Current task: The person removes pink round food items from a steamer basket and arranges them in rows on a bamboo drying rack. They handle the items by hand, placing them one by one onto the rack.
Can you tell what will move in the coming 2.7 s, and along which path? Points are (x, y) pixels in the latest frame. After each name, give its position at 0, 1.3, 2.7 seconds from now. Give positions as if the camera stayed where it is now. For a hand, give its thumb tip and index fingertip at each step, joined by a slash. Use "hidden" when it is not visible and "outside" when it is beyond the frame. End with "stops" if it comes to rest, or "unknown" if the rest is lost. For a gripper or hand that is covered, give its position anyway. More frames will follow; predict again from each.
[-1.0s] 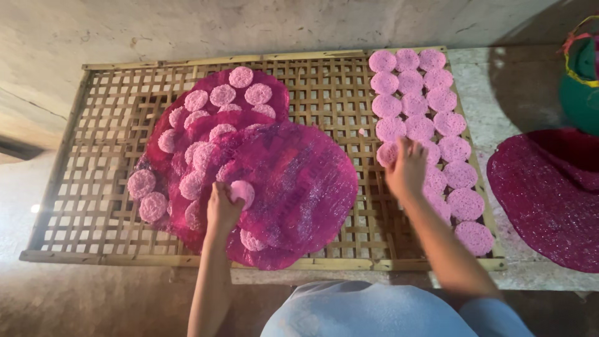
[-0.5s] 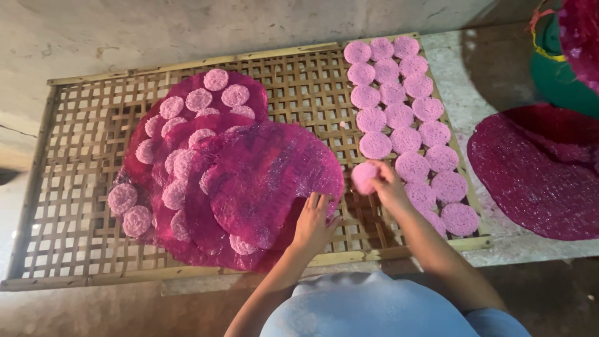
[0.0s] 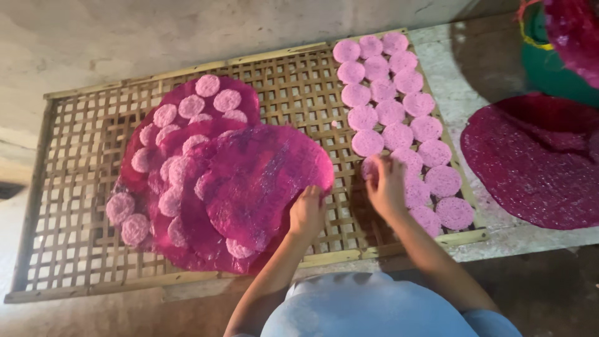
magenta round mesh liner: (268, 183) hidden (542, 163)
pink round cracker: hidden (287, 214) (351, 246)
left hand: (327, 200)/(322, 194) (288, 182)/(276, 172) (355, 255)/(347, 238)

